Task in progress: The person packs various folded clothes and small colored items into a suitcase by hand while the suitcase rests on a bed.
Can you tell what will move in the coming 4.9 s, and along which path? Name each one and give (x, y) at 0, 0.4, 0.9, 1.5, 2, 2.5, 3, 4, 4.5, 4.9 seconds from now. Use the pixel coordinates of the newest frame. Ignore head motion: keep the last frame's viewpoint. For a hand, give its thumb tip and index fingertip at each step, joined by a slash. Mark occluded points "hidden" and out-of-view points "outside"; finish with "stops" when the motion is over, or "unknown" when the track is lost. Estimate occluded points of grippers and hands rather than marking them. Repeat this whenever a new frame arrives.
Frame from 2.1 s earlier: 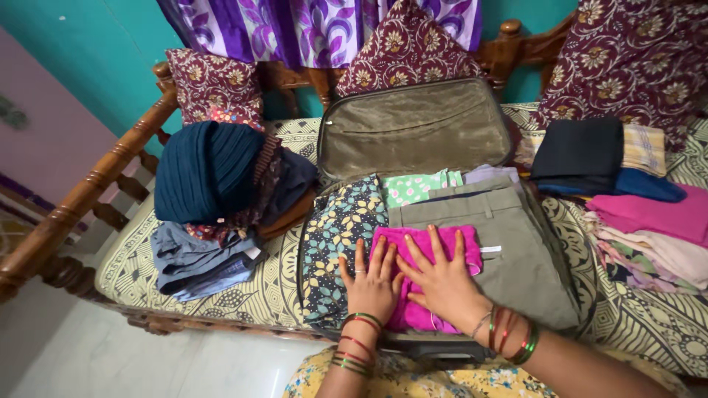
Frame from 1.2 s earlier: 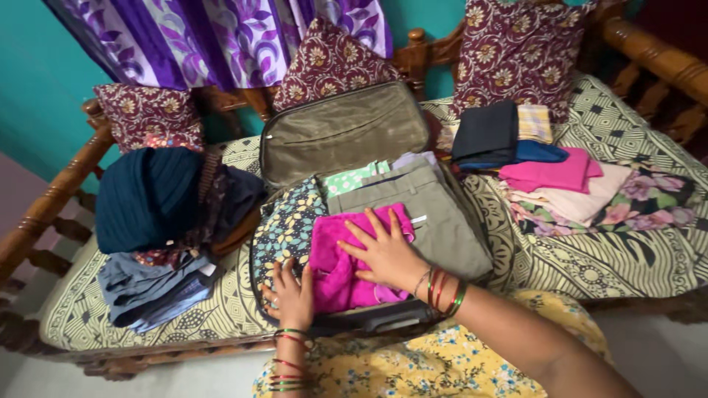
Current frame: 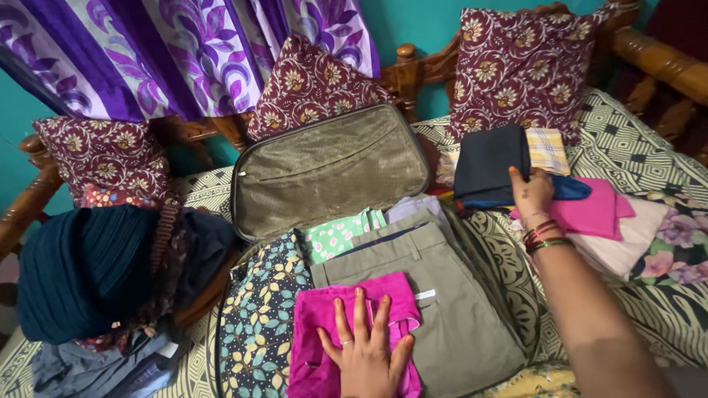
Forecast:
black folded garment: (491, 161) (498, 171) (479, 131) (423, 279) (433, 304) (439, 300) stops
yellow and white plaid cloth: (545, 151) (545, 151) (545, 151) (545, 151) (545, 151) (545, 151) (545, 151) (545, 151) (508, 149) (494, 104)
left hand: (411, 338)/(384, 297) (413, 340)/(386, 300) (412, 341)/(386, 301) (401, 351)/(383, 317) (391, 332)/(377, 297) (430, 318)/(406, 277) (429, 309)/(410, 270) (480, 263)/(452, 226) stops
right hand: (509, 168)/(532, 171) (516, 163)/(520, 169) (539, 73)/(535, 63) (488, 297)/(490, 276) (494, 325)/(505, 299) (419, 294)/(413, 256) (429, 295)/(428, 255) (533, 195)/(533, 174) (486, 168)/(478, 158) (532, 131)/(525, 124)

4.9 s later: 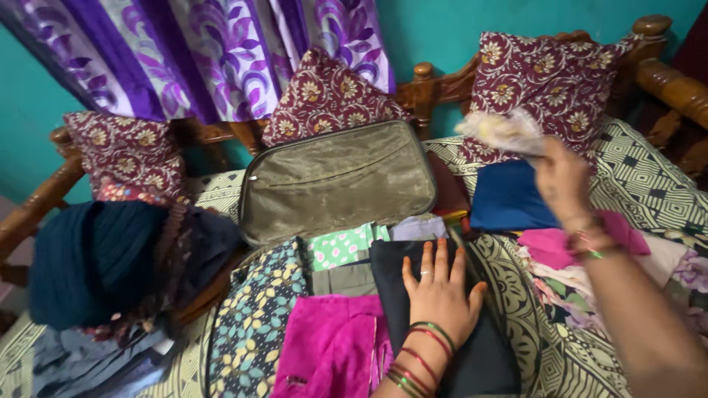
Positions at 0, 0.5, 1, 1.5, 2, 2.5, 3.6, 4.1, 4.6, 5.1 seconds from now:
yellow and white plaid cloth: (503, 130) (548, 246) (321, 261) (323, 269) (348, 265) (349, 263) (361, 255) (353, 260) stops
blue folded shorts: (511, 199) (511, 199) (511, 199) (511, 199) (511, 199) (511, 199) (511, 199) (511, 199) (511, 199) (537, 191)
left hand: (483, 286)/(457, 248) (449, 297)/(436, 263) (262, 327)/(259, 314) (297, 289)/(285, 267) (340, 269)/(332, 254) (338, 263)/(326, 253) (332, 266)/(333, 248) (417, 284)/(399, 248) (426, 296)/(403, 256) (424, 295)/(405, 255)
right hand: (546, 158)/(539, 150) (572, 184)/(574, 156) (324, 277)/(312, 250) (341, 266)/(338, 235) (359, 264)/(367, 247) (356, 256)/(365, 248) (379, 282)/(381, 248) (400, 279)/(396, 252) (484, 243)/(493, 216) (509, 231)/(509, 196)

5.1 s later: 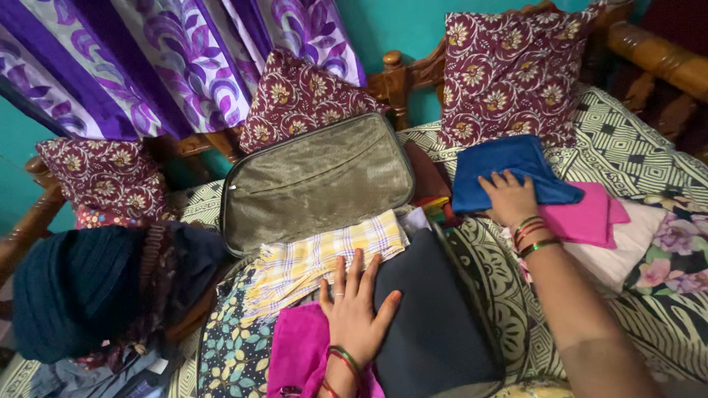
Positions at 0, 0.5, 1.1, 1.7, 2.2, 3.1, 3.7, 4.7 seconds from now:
blue folded shorts: (506, 171) (517, 159) (566, 194) (238, 336) (265, 318) (272, 316) (259, 325) (259, 325)
left hand: (397, 294)/(374, 256) (395, 294)/(372, 257) (393, 296)/(369, 259) (169, 369)/(169, 317) (211, 331)/(192, 320) (255, 307)/(242, 293) (257, 308)/(244, 292) outside
right hand: (486, 214)/(481, 179) (532, 157)/(528, 168) (610, 154)/(589, 139) (270, 240)/(251, 260) (295, 272)/(299, 246) (254, 306)/(252, 276) (346, 277)/(346, 238) (390, 313)/(383, 274)

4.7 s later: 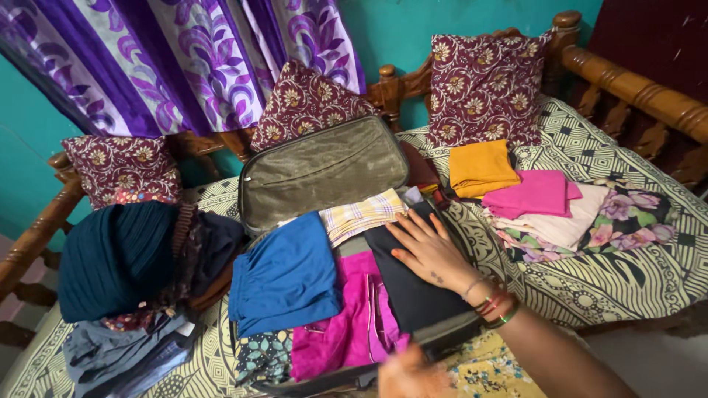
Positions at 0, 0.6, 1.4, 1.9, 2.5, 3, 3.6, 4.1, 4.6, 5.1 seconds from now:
mustard yellow folded garment: (482, 168) (482, 168) (482, 168) (482, 166) (527, 142) (599, 141) (345, 262) (341, 273) (347, 270) (347, 270)
left hand: (428, 384)/(422, 330) (454, 305)/(443, 266) (431, 206)/(408, 190) (429, 206)/(408, 196) (429, 207)/(409, 198) (410, 196)/(406, 185) (285, 273)/(290, 258) (319, 248)/(313, 230) (342, 231)/(329, 215) (341, 231)/(330, 216)
right hand: (396, 255)/(391, 225) (407, 257)/(398, 234) (440, 271)/(428, 245) (490, 194)/(484, 166) (531, 156)/(540, 149) (644, 149)/(622, 124) (362, 308)/(330, 283) (328, 245)/(322, 216) (344, 230)/(346, 208) (344, 228)/(348, 209)

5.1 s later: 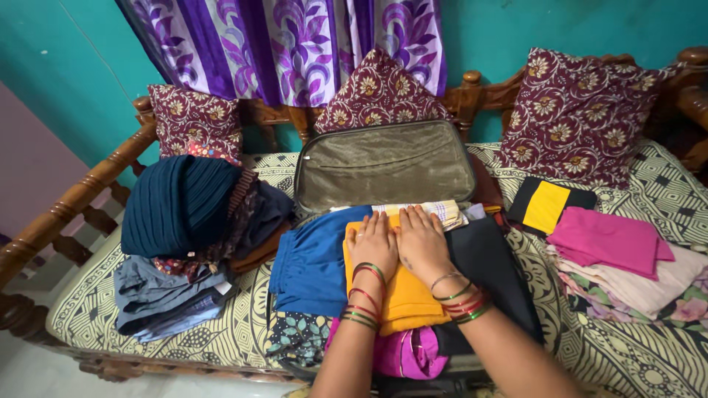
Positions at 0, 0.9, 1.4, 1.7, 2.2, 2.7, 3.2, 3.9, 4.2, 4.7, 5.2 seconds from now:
left hand: (391, 232)/(382, 214) (388, 232)/(380, 215) (387, 233)/(380, 216) (372, 223)/(349, 203) (380, 227)/(366, 206) (383, 231)/(362, 208) (383, 232)/(371, 216) stops
right hand: (397, 230)/(404, 211) (396, 232)/(402, 213) (397, 232)/(401, 213) (396, 229)/(407, 195) (394, 230)/(404, 203) (395, 234)/(404, 210) stops

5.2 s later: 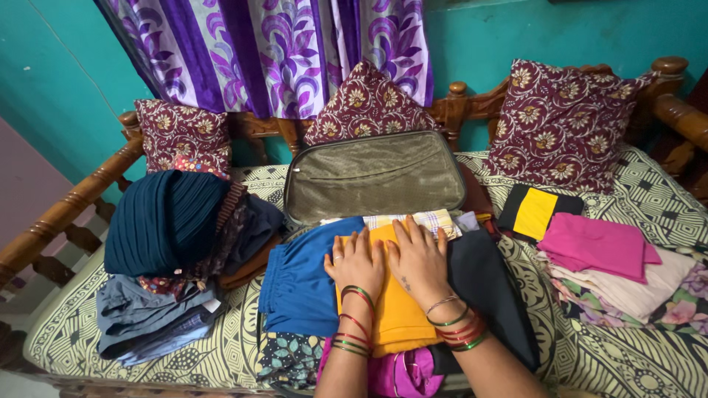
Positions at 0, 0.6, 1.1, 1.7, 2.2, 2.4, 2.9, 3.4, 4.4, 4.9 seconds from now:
left hand: (377, 243)/(364, 229) (378, 243)/(364, 229) (378, 244)/(364, 229) (377, 243)/(364, 228) (377, 242)/(364, 228) (377, 242)/(364, 228) (386, 244)/(366, 226) (415, 265)/(398, 232) (450, 289)/(432, 255) (450, 284)/(429, 252)
right hand: (390, 244)/(397, 221) (390, 244)/(397, 221) (390, 244)/(398, 220) (390, 244)/(397, 220) (390, 244)/(397, 220) (390, 243)/(397, 220) (435, 267)/(439, 234) (445, 272)/(449, 247) (484, 284)/(493, 253) (483, 283)/(494, 252)

